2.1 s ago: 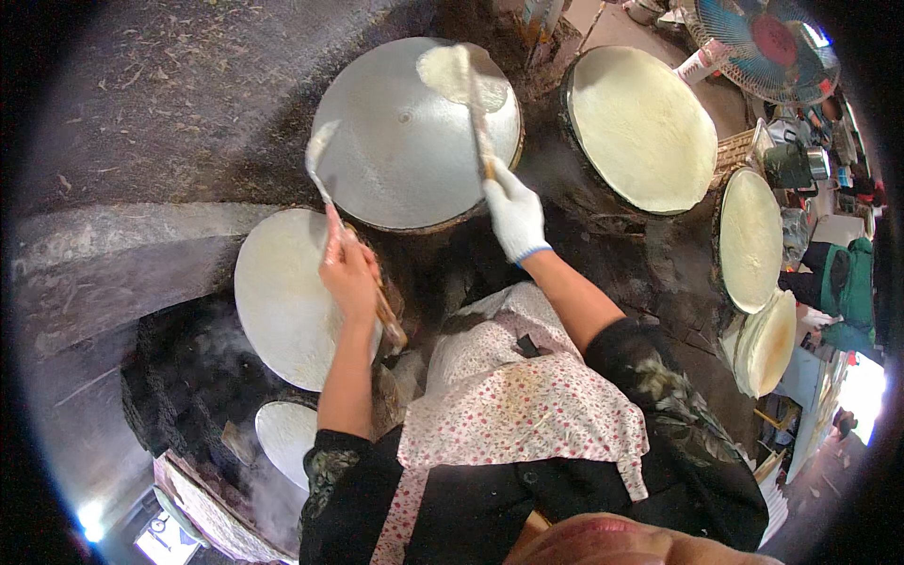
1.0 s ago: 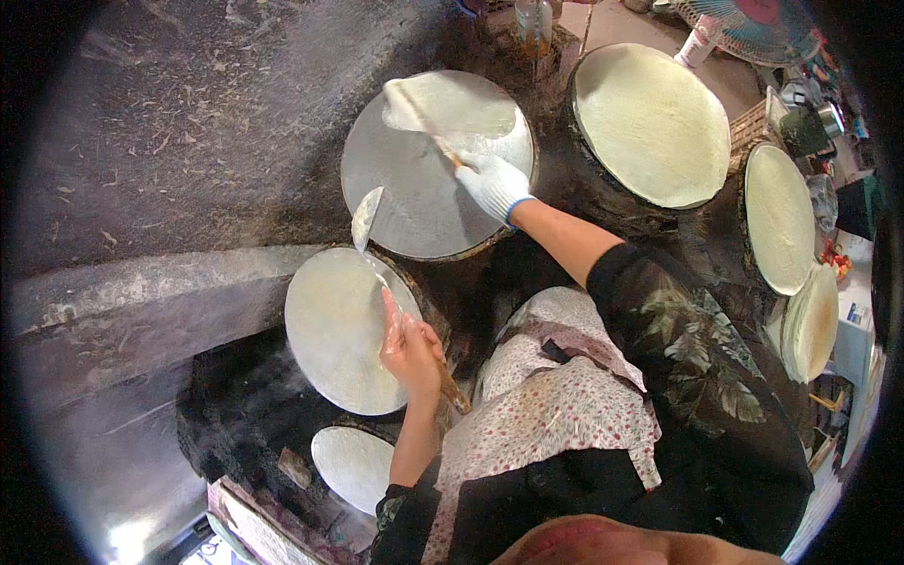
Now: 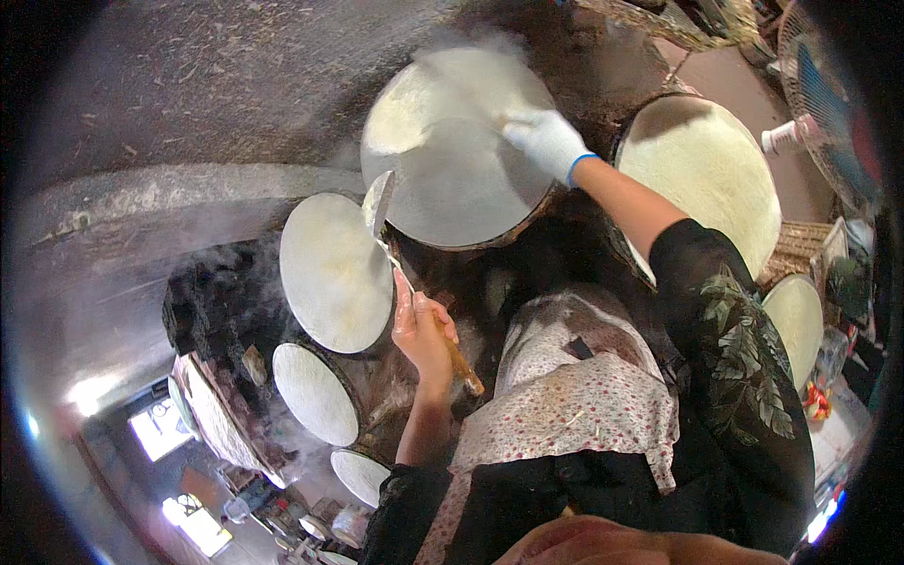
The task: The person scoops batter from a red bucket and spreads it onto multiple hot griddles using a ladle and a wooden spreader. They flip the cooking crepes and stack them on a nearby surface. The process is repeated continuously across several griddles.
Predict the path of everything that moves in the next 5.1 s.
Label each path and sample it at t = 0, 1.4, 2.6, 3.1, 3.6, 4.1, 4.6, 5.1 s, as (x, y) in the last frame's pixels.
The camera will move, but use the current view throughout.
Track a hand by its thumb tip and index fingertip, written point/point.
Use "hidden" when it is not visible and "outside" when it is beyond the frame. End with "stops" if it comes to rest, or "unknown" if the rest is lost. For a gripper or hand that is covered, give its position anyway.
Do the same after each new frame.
metal ladle with wooden handle: (397, 266) (413, 287) (311, 383) (333, 378) (380, 396) (395, 398) (414, 366) (397, 356)
long flat spreader: (480, 110) (470, 206) (449, 245) (453, 251) (482, 244) (530, 235) (513, 170) (474, 205)
left hand: (419, 296)/(396, 273) (431, 306)/(414, 286) (326, 412)/(313, 384) (348, 407)/(336, 379) (397, 427)/(375, 395) (414, 426)/(387, 394) (433, 402)/(408, 369) (415, 396)/(395, 363)
right hand: (498, 145)/(494, 136) (539, 213)/(525, 198) (452, 289)/(452, 256) (467, 312)/(469, 281) (520, 286)/(515, 258) (537, 290)/(533, 264) (545, 239)/(540, 214) (510, 263)/(509, 235)

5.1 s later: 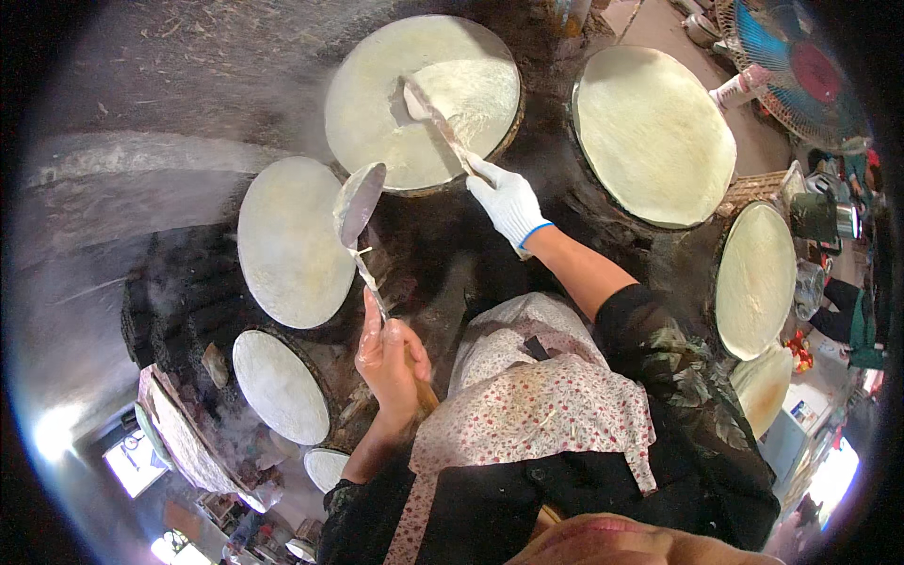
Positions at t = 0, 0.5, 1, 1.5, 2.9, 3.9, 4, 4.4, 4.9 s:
metal ladle with wooden handle: (367, 277) (311, 308) (317, 306) (334, 304) (302, 258) (265, 385) (262, 394) (260, 406) (257, 385)
long flat spreader: (442, 127) (499, 103) (425, 123) (433, 91) (454, 168) (451, 235) (475, 218) (419, 248) (299, 311)
left hand: (391, 321)/(364, 291) (317, 347)/(305, 308) (321, 339)/(323, 310) (342, 340)/(342, 312) (304, 255)/(301, 254) (263, 393)/(265, 373) (261, 403)/(260, 385) (259, 414)/(257, 396) (255, 390)/(251, 381)
right hand: (482, 182)/(479, 158) (491, 153)/(495, 133) (458, 169)/(460, 149) (458, 141)/(457, 125) (455, 182)/(455, 165) (468, 284)/(471, 258) (470, 281)/(479, 255) (426, 290)/(429, 261) (337, 332)/(329, 309)

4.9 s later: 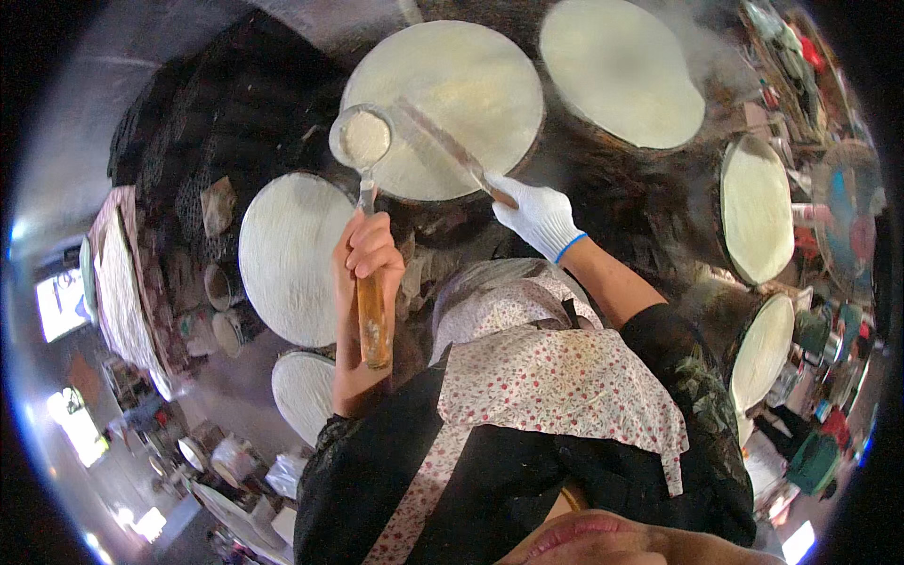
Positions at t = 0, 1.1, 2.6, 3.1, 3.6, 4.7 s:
metal ladle with wooden handle: (367, 205) (722, 287) (731, 415) (698, 429) (699, 426) (697, 458)
long flat spreader: (455, 151) (769, 203) (774, 361) (766, 367) (785, 370) hidden
large round pale crepe: (756, 208) (752, 194) (763, 338) (767, 362) (772, 356) (714, 428)
left hand: (355, 212)/(366, 193) (708, 293)/(731, 289) (724, 420)/(738, 410) (691, 441)/(700, 423) (691, 437)/(702, 420) (686, 464)/(691, 475)
right hand: (498, 196)/(495, 169) (752, 253)/(751, 245) (750, 385)/(753, 382) (741, 392)/(752, 382) (757, 386)/(761, 384) (704, 470)/(701, 465)

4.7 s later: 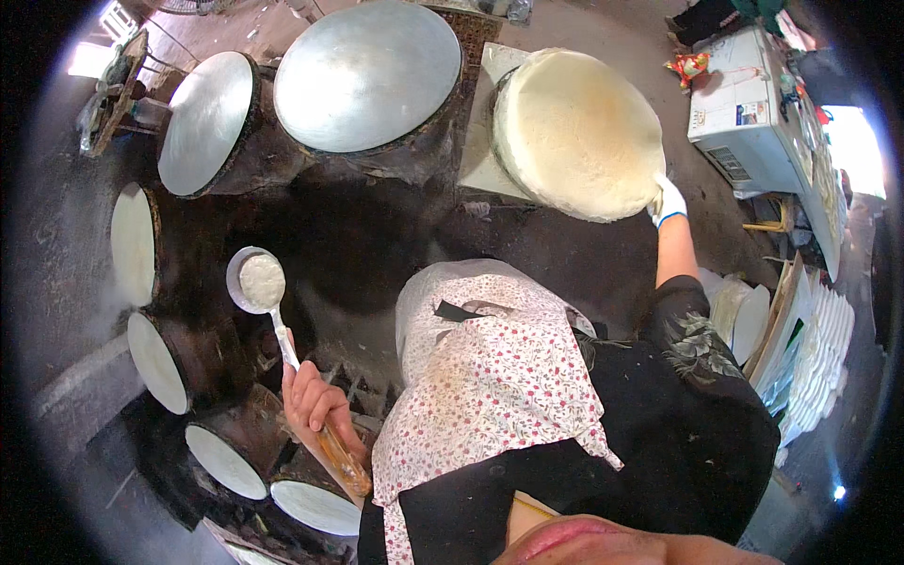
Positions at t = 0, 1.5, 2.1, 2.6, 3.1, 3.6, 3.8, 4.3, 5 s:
metal ladle with wooden handle: (285, 343) (521, 473) (542, 563) (556, 551) outside (275, 530) (161, 406) (195, 165) (113, 158)
long flat spreader: hidden (500, 504) (529, 555) outside outside (234, 424) (222, 240) (257, 142) (200, 134)
left hand: (281, 370)/(286, 377) (525, 465)/(521, 464) (544, 561)/(550, 560) (565, 550)/(574, 548) outside (288, 538)/(303, 549) (168, 416)/(170, 424) (196, 170)/(195, 154) (125, 181)/(118, 162)
right hand: (658, 170)/(652, 171) (498, 494)/(493, 489) (536, 533)/(525, 533) (539, 550)/(527, 563) (488, 541)/(468, 546) (314, 425)/(280, 409) (289, 290)/(268, 252) (282, 221)/(285, 183) (205, 188)/(217, 167)

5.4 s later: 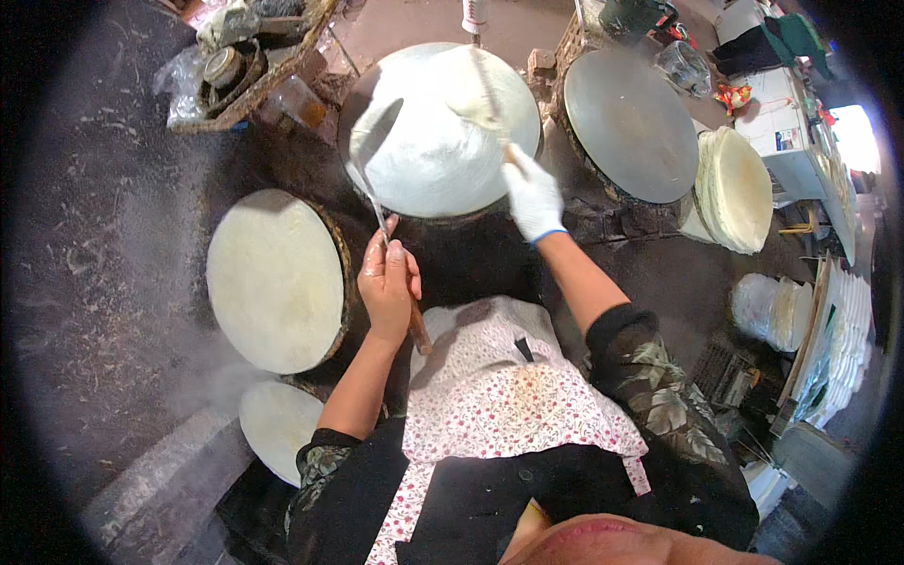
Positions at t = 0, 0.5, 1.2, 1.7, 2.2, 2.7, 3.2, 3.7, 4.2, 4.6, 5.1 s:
metal ladle with wooden handle: (379, 215) (378, 245) (394, 268) (414, 281) (438, 288) (446, 297) (445, 316) (375, 244) (447, 251) (254, 323) (266, 349)
long flat spreader: (494, 110) (493, 108) (467, 99) (441, 106) (493, 74) (429, 121) (450, 150) (481, 148) (503, 164) (378, 212) (430, 167)
left hand: (398, 241)/(401, 220) (392, 282)/(401, 263) (409, 299)/(416, 281) (443, 306)/(442, 287) (468, 309)/(460, 291) (476, 316)/(467, 300) (471, 331)/(463, 318) (407, 262)/(374, 250) (468, 293)/(441, 264) (331, 337)/(304, 311) (314, 375)/(282, 348)
right hand: (509, 171)/(514, 149) (508, 158)/(512, 139) (497, 142)/(492, 128) (506, 138)/(494, 123) (520, 112)/(504, 100) (507, 139)/(485, 129) (516, 142)/(494, 139) (530, 131)/(508, 125) (578, 161)/(557, 146) (427, 247)/(393, 207) (437, 241)/(429, 202)

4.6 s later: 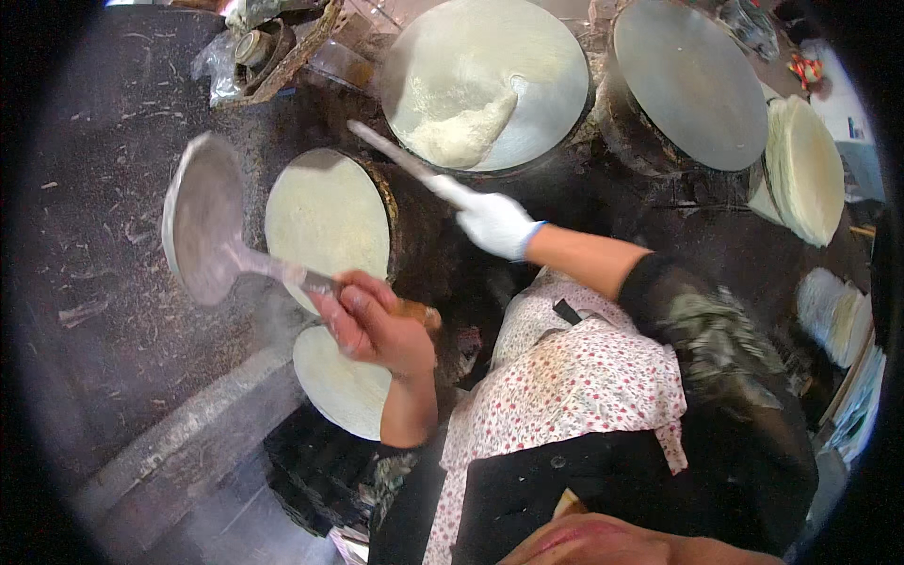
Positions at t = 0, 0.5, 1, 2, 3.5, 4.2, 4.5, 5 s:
metal ladle with wooden handle: (282, 271) (305, 291) (343, 260) (411, 225) (479, 171) (428, 208) (417, 220) (630, 114)
long flat spreader: (417, 167) (470, 122) (491, 110) (566, 81) (557, 75) (541, 136) (518, 187) (571, 119)
left hand: (346, 284)/(328, 261) (345, 315)/(320, 290) (380, 296)/(353, 267) (457, 269)/(425, 236) (477, 169)/(481, 163) (412, 235)/(422, 229) (400, 243)/(422, 234) (602, 134)/(637, 119)
right hand: (465, 200)/(431, 162) (480, 194)/(472, 155) (511, 183)/(508, 144) (598, 143)/(581, 110) (586, 133)/(580, 111) (573, 191)/(568, 164) (553, 223)/(547, 190) (599, 154)/(588, 134)

